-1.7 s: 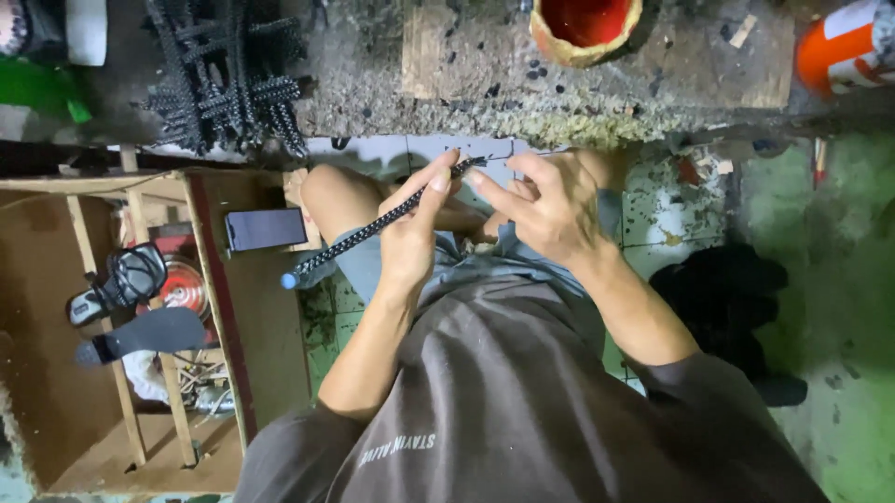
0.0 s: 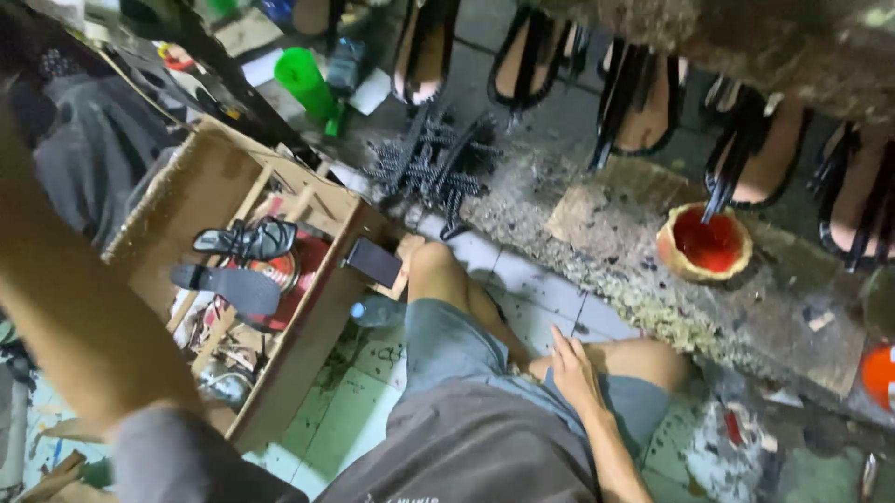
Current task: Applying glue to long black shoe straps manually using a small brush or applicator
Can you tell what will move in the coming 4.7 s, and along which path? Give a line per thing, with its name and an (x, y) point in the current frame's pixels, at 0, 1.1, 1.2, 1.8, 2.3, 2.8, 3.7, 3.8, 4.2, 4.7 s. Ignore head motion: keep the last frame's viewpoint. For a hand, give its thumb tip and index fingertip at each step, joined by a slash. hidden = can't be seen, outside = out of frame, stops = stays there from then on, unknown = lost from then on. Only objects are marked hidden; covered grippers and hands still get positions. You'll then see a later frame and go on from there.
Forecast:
black studded shoe strap: hidden hidden hidden hidden (537, 225) (571, 278) (584, 301) (582, 302) (583, 295) (572, 279)
right hand: (554, 351)/(552, 326) (559, 353)/(566, 332) (559, 352)/(565, 331) (564, 353)/(569, 331) (666, 286)/(687, 256) (750, 244)/(726, 252) (627, 306)/(626, 287) (626, 307)/(605, 292) (631, 316)/(610, 300) (561, 332)/(594, 290)

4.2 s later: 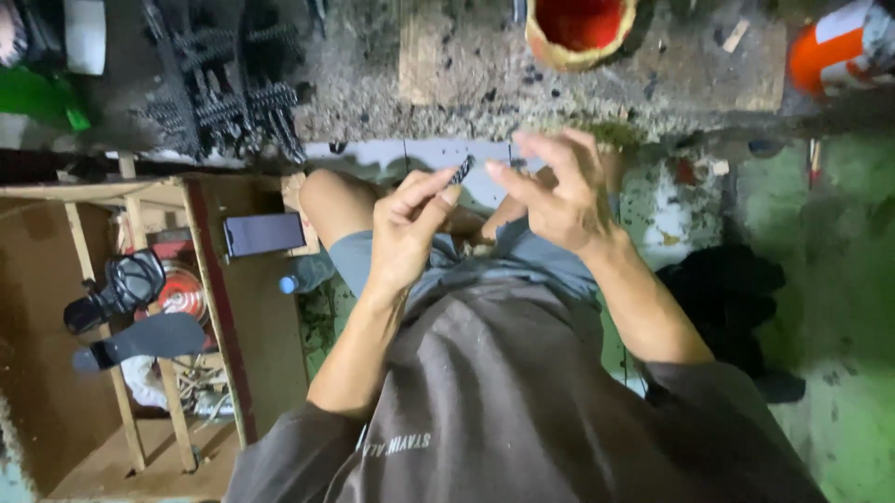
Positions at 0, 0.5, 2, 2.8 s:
black studded shoe strap: (459, 173) (435, 163) (374, 194) (374, 198)
left hand: (452, 196)/(450, 173) (433, 185)/(430, 162) (424, 176)/(426, 168) (420, 182)/(424, 178)
right hand: (516, 173)/(484, 169) (464, 220)/(473, 156) (489, 182)/(460, 172) (497, 173)/(464, 162)

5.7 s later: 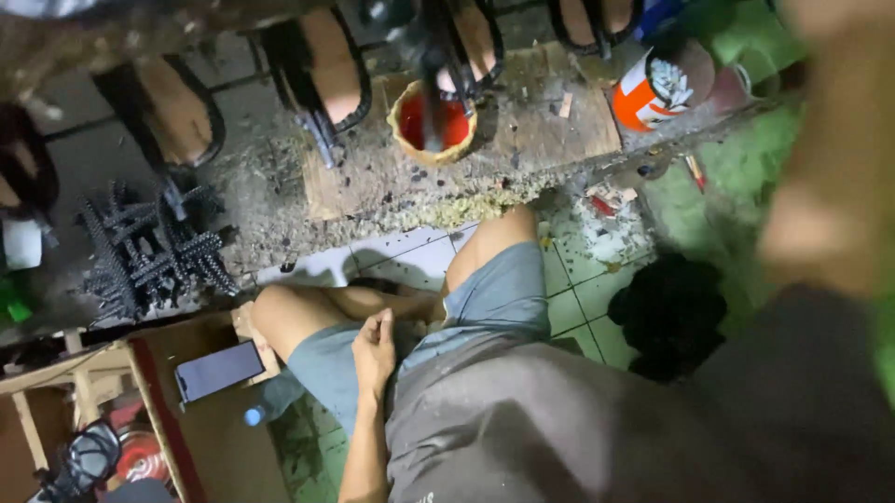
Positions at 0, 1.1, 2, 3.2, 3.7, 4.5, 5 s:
black studded shoe strap: hidden hidden (321, 285) (347, 342) (333, 327) (299, 336) (297, 336)
left hand: (388, 315)/(393, 313) (144, 206)/(158, 213) (324, 301)/(319, 271) (356, 306)/(354, 278) (321, 291)/(309, 264) (327, 296)/(336, 267) (329, 290)/(336, 268)
right hand: (717, 10)/outside (421, 311)/(407, 273) (437, 174)/(419, 139) (386, 281)/(361, 284) (387, 292)/(376, 245) (404, 132)/(416, 84) (377, 293)/(348, 285)

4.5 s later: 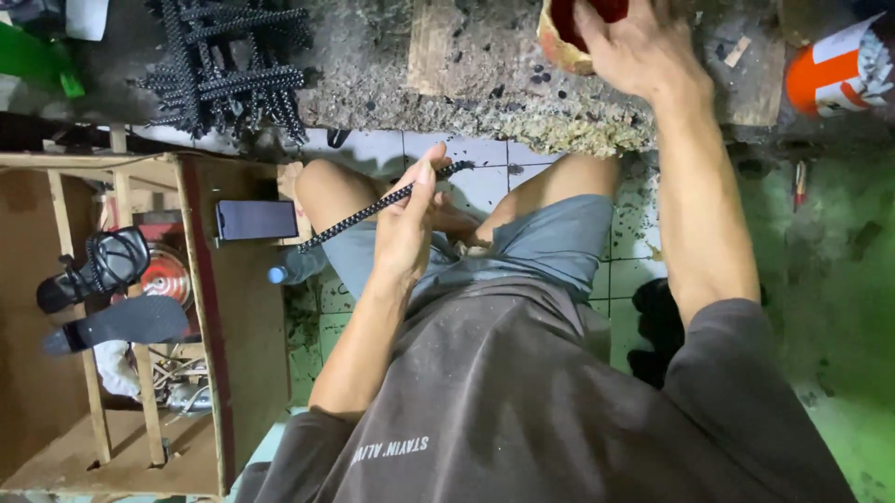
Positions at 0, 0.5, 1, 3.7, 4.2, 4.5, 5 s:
left hand: (428, 171)/(440, 145) (438, 164)/(448, 144) (447, 162)/(455, 146) (408, 240)/(407, 229) (486, 190)/(485, 174) (474, 131)/(470, 99) (286, 69)/(302, 66)
right hand: (580, 7)/outside (483, 188)/(466, 165) (500, 169)/(463, 155) unknown

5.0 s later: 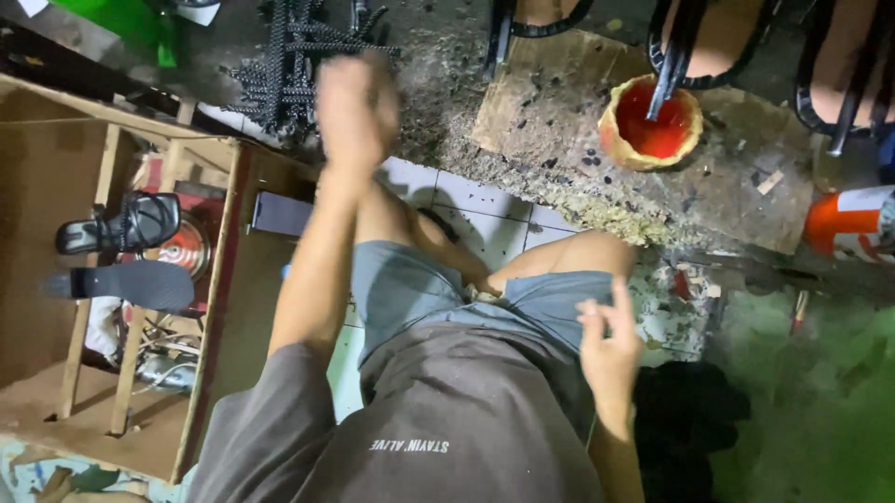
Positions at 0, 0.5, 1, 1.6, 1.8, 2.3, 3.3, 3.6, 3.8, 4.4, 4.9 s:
black studded shoe strap: hidden hidden hidden (461, 247) (475, 261) (525, 238) (466, 240) (458, 249) (455, 253) (439, 238) (443, 240)
left hand: (370, 94)/(385, 96) (283, 23)/(292, 30) (262, 39)/(272, 9) (461, 229)/(489, 204) (481, 225)/(505, 216) (520, 247)/(528, 227) (462, 207)/(458, 177) (521, 254)/(533, 239) (516, 249)/(525, 232) (494, 221)/(503, 209) (491, 224)/(500, 211)
right hand: (594, 307)/(620, 277) (554, 269)/(563, 239) (528, 274)/(531, 241) (658, 119)/(676, 98) (705, 118)/(665, 125) (562, 245)/(556, 222) (483, 298)/(511, 240) (535, 269)/(562, 179) (540, 246)/(567, 173) (553, 240)/(525, 221) (570, 229)/(546, 210)

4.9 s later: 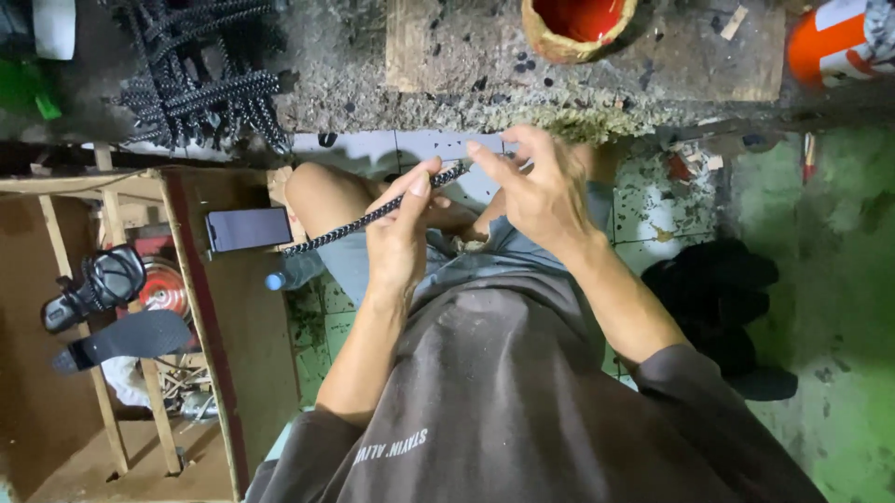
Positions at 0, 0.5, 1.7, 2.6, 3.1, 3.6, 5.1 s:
black studded shoe strap: (378, 212) (380, 198) (503, 216) hidden hidden hidden hidden
left hand: (422, 179)/(429, 160) (417, 175)/(429, 154) (532, 265)/(501, 161) (439, 205)/(443, 197) (454, 209)/(456, 202) (341, 153)/(340, 182) (405, 186)/(439, 168)
right hand: (508, 156)/(475, 144) (503, 166)/(476, 144) (527, 243)/(524, 173) unknown

